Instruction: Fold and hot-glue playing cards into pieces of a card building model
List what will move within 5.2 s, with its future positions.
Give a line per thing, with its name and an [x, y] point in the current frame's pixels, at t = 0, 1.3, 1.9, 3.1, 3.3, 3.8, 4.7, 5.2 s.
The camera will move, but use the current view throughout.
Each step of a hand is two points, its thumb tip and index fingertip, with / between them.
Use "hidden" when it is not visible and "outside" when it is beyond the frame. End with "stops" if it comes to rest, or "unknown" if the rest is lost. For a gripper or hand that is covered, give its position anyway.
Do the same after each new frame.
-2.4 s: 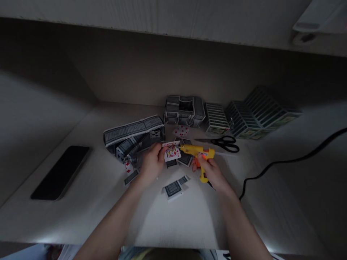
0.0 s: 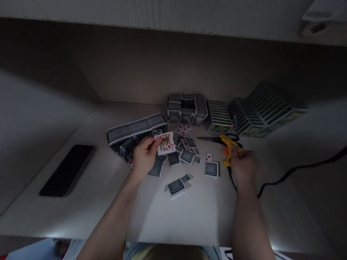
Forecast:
red face card piece: [165, 143] [163, 144] [171, 149] [177, 159] [177, 162] [178, 167] [182, 168] [185, 164]
small folded card strip: hidden [169, 163] [182, 152] [177, 153] [175, 157] [182, 156] [185, 155] [183, 149]
left hand: [160, 142]/[160, 144] [158, 141]/[159, 143] [166, 146]/[167, 149] [167, 151]/[175, 150] [175, 152]/[175, 151] [179, 159]/[179, 160] [181, 160]/[180, 165] [182, 156]/[180, 165]
right hand: [233, 148]/[235, 153] [172, 162]/[176, 164] [184, 150]/[185, 152] [186, 151]/[189, 155] [184, 152]/[187, 157] [183, 156]/[185, 161] stops

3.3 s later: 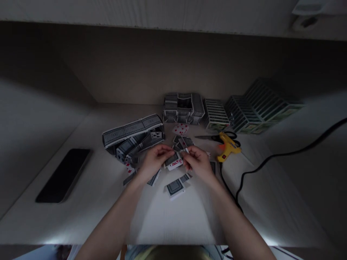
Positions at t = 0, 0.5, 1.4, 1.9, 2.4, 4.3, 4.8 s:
yellow hot glue gun: [228, 146] [228, 146] [228, 146] [228, 146] [228, 146] [223, 142] [221, 137]
red face card piece: [175, 162] [176, 167] [180, 168] [183, 165] [185, 163] [189, 162] [189, 162]
small folded card strip: [173, 157] [180, 156] [183, 155] [181, 149] [182, 147] hidden hidden
left hand: [173, 152]/[173, 151] [177, 159]/[177, 161] [179, 160]/[178, 165] [180, 156]/[178, 165] [179, 156]/[178, 166] [180, 140]/[183, 137] [183, 127]/[185, 128]
right hand: [182, 152]/[184, 157] [181, 156]/[183, 161] [183, 157]/[185, 160] [183, 157]/[185, 161] [185, 153]/[187, 158] [219, 151]/[228, 148] [211, 148]/[213, 143]

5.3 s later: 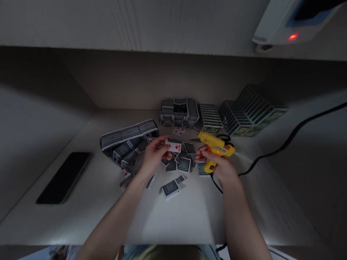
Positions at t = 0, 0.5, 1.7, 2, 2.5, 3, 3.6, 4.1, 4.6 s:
yellow hot glue gun: [216, 147] [198, 154] [199, 151] [208, 145] [211, 145] [220, 141] [218, 146] [216, 143] [216, 149]
ten of diamonds card piece: [173, 147] [168, 148] [168, 150] [168, 149] [166, 149] [166, 148] [166, 148] [165, 144] [180, 150]
left hand: [170, 145]/[169, 138] [165, 146]/[164, 146] [163, 148]/[162, 148] [163, 148]/[162, 148] [161, 146]/[160, 147] [161, 147]/[160, 147] [162, 147]/[161, 148] [161, 147]/[160, 148] [175, 156]/[173, 156]
right hand: [203, 153]/[202, 151] [188, 160]/[190, 163] [188, 157]/[195, 162] [207, 143]/[202, 143] [205, 156]/[206, 148] [217, 146]/[215, 145] [214, 156]/[216, 154] [212, 146]/[222, 142] [180, 156]/[181, 156]

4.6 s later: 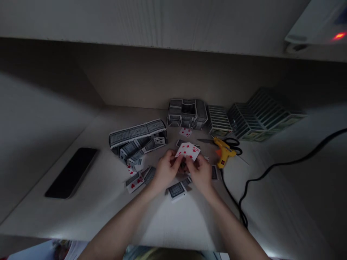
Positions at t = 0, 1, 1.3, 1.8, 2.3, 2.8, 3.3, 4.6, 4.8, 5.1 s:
ten of diamonds card piece: [188, 152] [185, 154] [186, 153] [184, 157] [184, 161] [183, 162] [183, 162] [185, 169] [185, 171] [187, 173]
small folded card strip: hidden [171, 152] [169, 149] [174, 156] [176, 157] [176, 158] [176, 157] [180, 159] stops
left hand: [183, 157]/[180, 157] [171, 155]/[170, 157] [172, 151]/[171, 152] [177, 158]/[172, 164] [177, 159]/[170, 166] [176, 159]/[171, 165] [175, 158]/[170, 165] [178, 162]/[176, 169] [180, 163]/[175, 172] [181, 165]/[177, 173]
right hand: [188, 157]/[188, 158] [193, 154]/[192, 153] [194, 153]/[193, 153] [190, 155]/[190, 154] [188, 156]/[187, 155] [188, 158]/[186, 156] [188, 158]/[186, 155] [183, 163]/[182, 162] [183, 166]/[184, 166] [184, 167]/[186, 167]

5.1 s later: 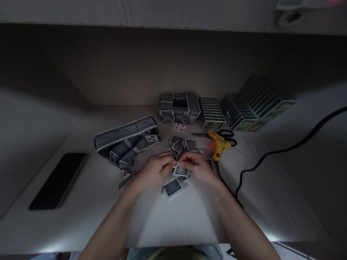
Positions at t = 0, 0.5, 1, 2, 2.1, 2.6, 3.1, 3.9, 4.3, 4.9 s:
ten of diamonds card piece: [182, 170] [181, 166] [180, 166] [172, 159] [172, 159] [169, 159] stops
small folded card strip: [175, 153] [176, 151] [180, 149] [178, 149] stops
red diamonds card piece: [179, 127] [179, 127] [179, 127] [179, 127] [179, 127] [173, 128] [169, 153] [164, 147] stops
left hand: [175, 162]/[171, 171] [178, 161]/[175, 169] [179, 158]/[177, 168] [174, 157]/[167, 170] [172, 155]/[165, 167] [165, 146]/[164, 147] [167, 151]/[168, 150] [159, 146]/[160, 146] [160, 146]/[161, 146] [159, 147]/[162, 144]
right hand: [179, 164]/[180, 164] [180, 158]/[182, 159] [182, 158]/[187, 162] [190, 138]/[187, 137] [187, 133]/[183, 132] [181, 133]/[176, 133] [179, 151]/[173, 150] [214, 146]/[226, 148] [214, 149]/[217, 154] [205, 151]/[207, 150]

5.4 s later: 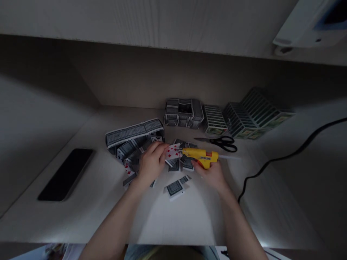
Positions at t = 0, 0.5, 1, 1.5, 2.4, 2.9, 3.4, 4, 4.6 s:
yellow hot glue gun: [203, 156] [202, 156] [202, 156] [202, 155] [229, 150] stops
red diamonds card piece: [173, 152] [174, 153] [174, 154] [174, 154] [173, 152] [178, 155] [182, 156] [188, 158] [191, 155]
left hand: [165, 151]/[170, 147] [166, 152]/[172, 148] [166, 153]/[173, 148] [165, 153]/[172, 149] [165, 151]/[170, 147] [171, 154]/[174, 151] [174, 156]/[176, 153] [174, 157]/[176, 157] [144, 169]/[141, 172]
right hand: [193, 162]/[195, 161] [196, 164]/[196, 164] [197, 164]/[196, 163] [199, 163]/[197, 164] [225, 155]/[228, 157] [212, 151]/[212, 152] [186, 163]/[185, 165] [188, 160]/[188, 169] [190, 158]/[191, 166]

